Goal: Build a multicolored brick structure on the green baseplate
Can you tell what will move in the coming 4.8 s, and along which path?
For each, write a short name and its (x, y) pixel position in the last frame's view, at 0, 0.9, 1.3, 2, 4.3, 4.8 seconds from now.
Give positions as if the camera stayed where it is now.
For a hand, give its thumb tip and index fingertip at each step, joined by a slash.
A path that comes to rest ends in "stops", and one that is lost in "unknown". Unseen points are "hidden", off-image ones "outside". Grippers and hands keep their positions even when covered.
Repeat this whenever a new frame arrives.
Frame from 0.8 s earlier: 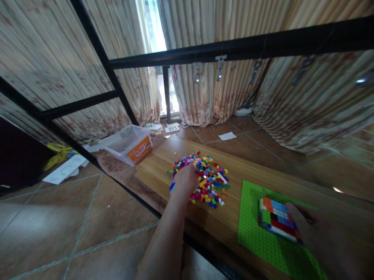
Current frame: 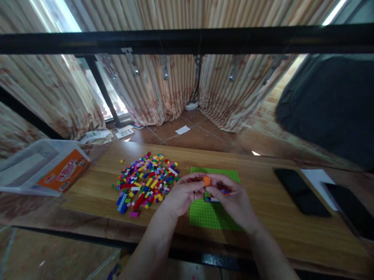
orange square brick: (207, 180) (226, 180) (227, 180) (227, 180) hidden (228, 183)
left hand: (209, 184)/(209, 178) (207, 186)/(208, 177) (207, 187)/(208, 176) (207, 186)/(206, 175) (214, 192)/(210, 188) (165, 167)/(168, 168)
right hand: (207, 189)/(205, 178) (227, 183)/(222, 178) (226, 184)/(223, 180) (227, 183)/(224, 176) unknown

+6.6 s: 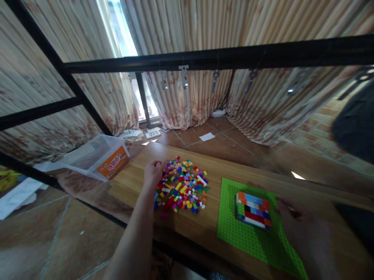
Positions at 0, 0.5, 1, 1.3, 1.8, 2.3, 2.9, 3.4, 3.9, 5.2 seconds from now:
small lavender brick: hidden hidden (187, 163) (239, 199) (297, 204) (266, 204) (248, 199) stops
small light blue brick: hidden hidden hidden hidden hidden hidden hidden (230, 198) (232, 201) (245, 204)
left hand: (160, 164)/(164, 163) (168, 166)/(170, 166) (186, 163)/(185, 171) (241, 197)/(236, 202) (231, 196)/(232, 196) (233, 199)/(232, 193) (235, 202)/(234, 199) (236, 203)/(238, 200) (236, 206)/(241, 206) (248, 206)/(249, 196)
right hand: (279, 202)/(276, 202) (276, 202)/(273, 202) (279, 199)/(276, 196) (243, 206)/(242, 195) (290, 205)/(284, 196) (266, 206)/(262, 202) (248, 201)/(246, 195) (254, 198)/(251, 191) (250, 196)/(249, 192) (250, 207)/(245, 202)

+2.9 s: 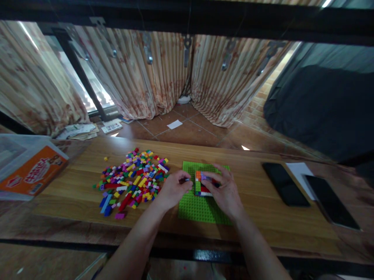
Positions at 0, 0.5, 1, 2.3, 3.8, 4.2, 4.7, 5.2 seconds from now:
small light blue brick: hidden (189, 181) (191, 183) (199, 183) (206, 177) (207, 183) stops
left hand: (192, 183)/(192, 181) (193, 185)/(195, 181) (194, 186)/(198, 185) (200, 184)/(203, 175) (193, 184)/(199, 175) (194, 186)/(199, 179) (153, 169)/(157, 165) (135, 176)/(139, 171)
right hand: (204, 180)/(202, 174) (208, 175)/(206, 170) (205, 174)/(205, 171) (202, 185)/(198, 182) (205, 181)/(208, 174) (205, 177)/(207, 172) (208, 175)/(207, 172) (210, 174)/(208, 173)

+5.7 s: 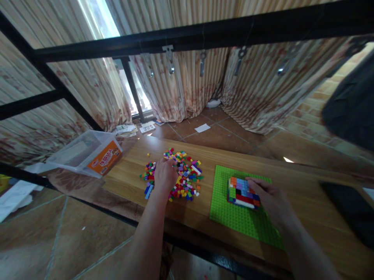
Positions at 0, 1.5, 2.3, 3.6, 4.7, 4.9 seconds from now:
left hand: (171, 169)/(175, 165) (240, 187)/(239, 188) (228, 184)/(231, 183) (224, 182)/(228, 181) (159, 170)/(162, 167) (157, 174)/(163, 170)
right hand: (247, 181)/(244, 179) (251, 193)/(246, 189) (254, 189)/(249, 186) (250, 182)/(245, 180) (281, 178)/(267, 179) unknown

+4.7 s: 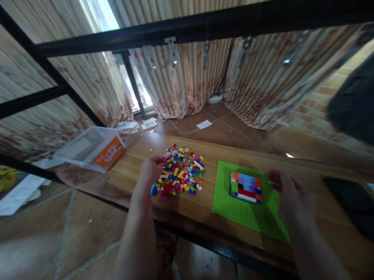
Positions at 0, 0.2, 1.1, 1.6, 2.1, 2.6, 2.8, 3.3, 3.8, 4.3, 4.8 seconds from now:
tiny yellow brick: hidden hidden hidden (207, 171) (242, 187) (260, 184) (258, 185) (256, 184) (256, 184) (257, 185) (258, 187)
left hand: (161, 165)/(164, 163) (159, 169)/(165, 166) (166, 168)/(169, 165) (209, 176)/(207, 176) (245, 191)/(244, 193) (231, 181)/(231, 181) (232, 184)/(234, 184) (231, 186)/(234, 186) (230, 186)/(234, 186) (230, 187)/(234, 187) (198, 166)/(202, 166)

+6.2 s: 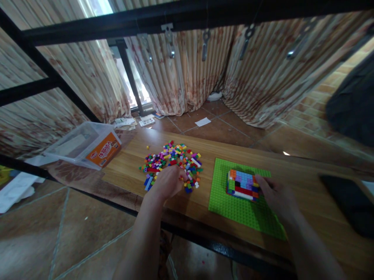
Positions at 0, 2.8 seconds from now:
left hand: (182, 182)/(188, 182) (150, 151)/(154, 151)

